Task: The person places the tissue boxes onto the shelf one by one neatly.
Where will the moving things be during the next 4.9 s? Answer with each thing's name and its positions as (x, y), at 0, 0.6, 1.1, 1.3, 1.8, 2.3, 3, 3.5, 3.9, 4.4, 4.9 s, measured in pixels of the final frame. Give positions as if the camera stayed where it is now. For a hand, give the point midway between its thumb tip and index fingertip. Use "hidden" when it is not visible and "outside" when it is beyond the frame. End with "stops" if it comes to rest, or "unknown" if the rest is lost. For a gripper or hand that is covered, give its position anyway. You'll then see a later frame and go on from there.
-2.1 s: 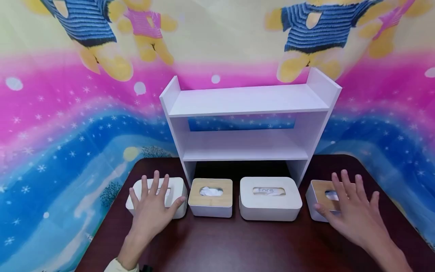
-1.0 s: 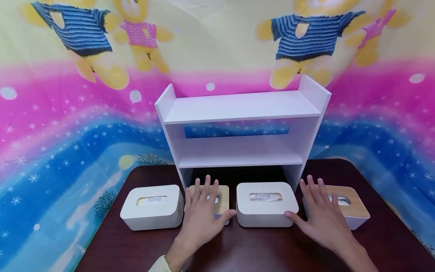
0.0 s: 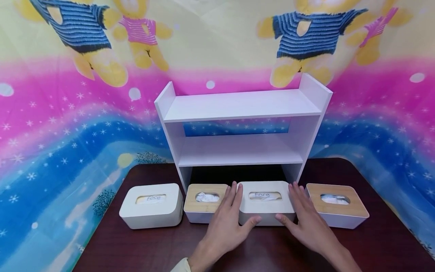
large white tissue box: (266, 202) (266, 202) (267, 202) (266, 202) (267, 202) (270, 197) (271, 183) (272, 173) (273, 168) (271, 156) (272, 148)
left hand: (253, 200) (251, 204) (247, 206) (246, 207) (244, 207) (244, 202) (243, 189) (244, 178) (244, 171) (244, 159) (247, 150)
right hand: (285, 199) (288, 200) (291, 203) (292, 204) (293, 204) (300, 196) (303, 183) (306, 173) (308, 167) (304, 155) (305, 145)

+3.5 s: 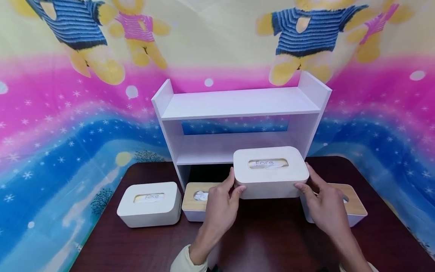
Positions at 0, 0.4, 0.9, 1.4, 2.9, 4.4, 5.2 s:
large white tissue box: (271, 172) (271, 166) (270, 155) (271, 147) (267, 139) stops
left hand: (242, 177) (242, 170) (243, 157) (245, 149) (243, 145) (193, 193) (192, 202)
right hand: (305, 172) (306, 165) (303, 154) (303, 144) (300, 140) (249, 189) (224, 203)

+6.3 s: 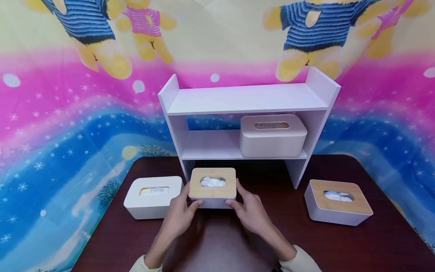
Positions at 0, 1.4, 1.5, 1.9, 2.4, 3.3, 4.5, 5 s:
small tissue box with wooden lid: (213, 187) (212, 167) (212, 166) (210, 160) (208, 148) (206, 139) stops
left hand: (200, 190) (193, 172) (192, 170) (189, 164) (188, 152) (188, 141) (178, 157) (157, 171)
right hand: (234, 189) (237, 170) (236, 169) (235, 162) (232, 148) (227, 139) (220, 163) (207, 177)

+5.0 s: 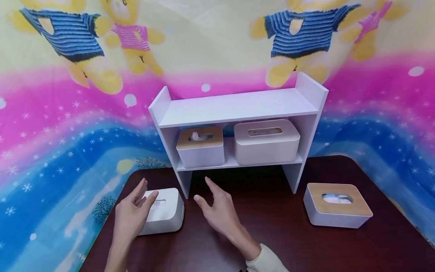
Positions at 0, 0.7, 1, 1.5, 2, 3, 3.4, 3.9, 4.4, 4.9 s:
large white tissue box: (154, 211) (154, 211) (151, 212) (154, 214) (168, 214) (201, 209) (218, 207) (234, 204) (232, 199) (222, 186)
left hand: (151, 183) (126, 201) (125, 208) (140, 214) (148, 224) (177, 216) (193, 214) (207, 209) (204, 204) (192, 191)
right hand: (202, 186) (182, 209) (175, 214) (178, 215) (194, 209) (230, 205) (247, 203) (264, 200) (264, 195) (257, 181)

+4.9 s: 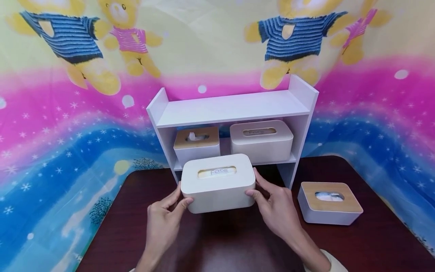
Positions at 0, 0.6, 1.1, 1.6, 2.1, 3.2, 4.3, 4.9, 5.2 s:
large white tissue box: (218, 183) (206, 164) (199, 149) (192, 130) (189, 112) (192, 97) stops
left hand: (189, 190) (174, 168) (162, 149) (153, 128) (151, 108) (163, 96) (161, 122) (181, 168) (194, 179)
right hand: (252, 179) (243, 159) (238, 141) (235, 119) (228, 99) (220, 88) (236, 117) (253, 169) (256, 179)

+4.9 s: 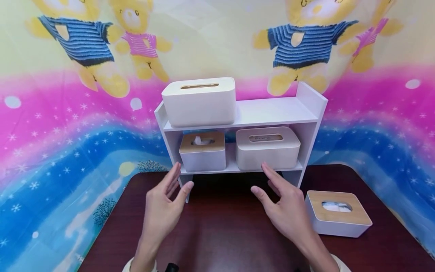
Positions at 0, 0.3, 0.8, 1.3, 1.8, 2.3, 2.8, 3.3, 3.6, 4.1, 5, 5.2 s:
wide tissue box with wooden lid: (338, 213) (338, 213) (338, 213) (338, 213) (338, 213) (338, 213) (338, 213) (336, 210) (333, 211) (327, 216) (289, 210) (282, 207)
left hand: (187, 172) (200, 183) (216, 190) (235, 195) (264, 201) (291, 209) (314, 217) (323, 216) (322, 216) (313, 215) (271, 209) (263, 207)
right hand: (259, 175) (262, 185) (269, 188) (291, 193) (321, 199) (355, 208) (369, 224) (366, 222) (367, 224) (360, 222) (317, 208) (309, 205)

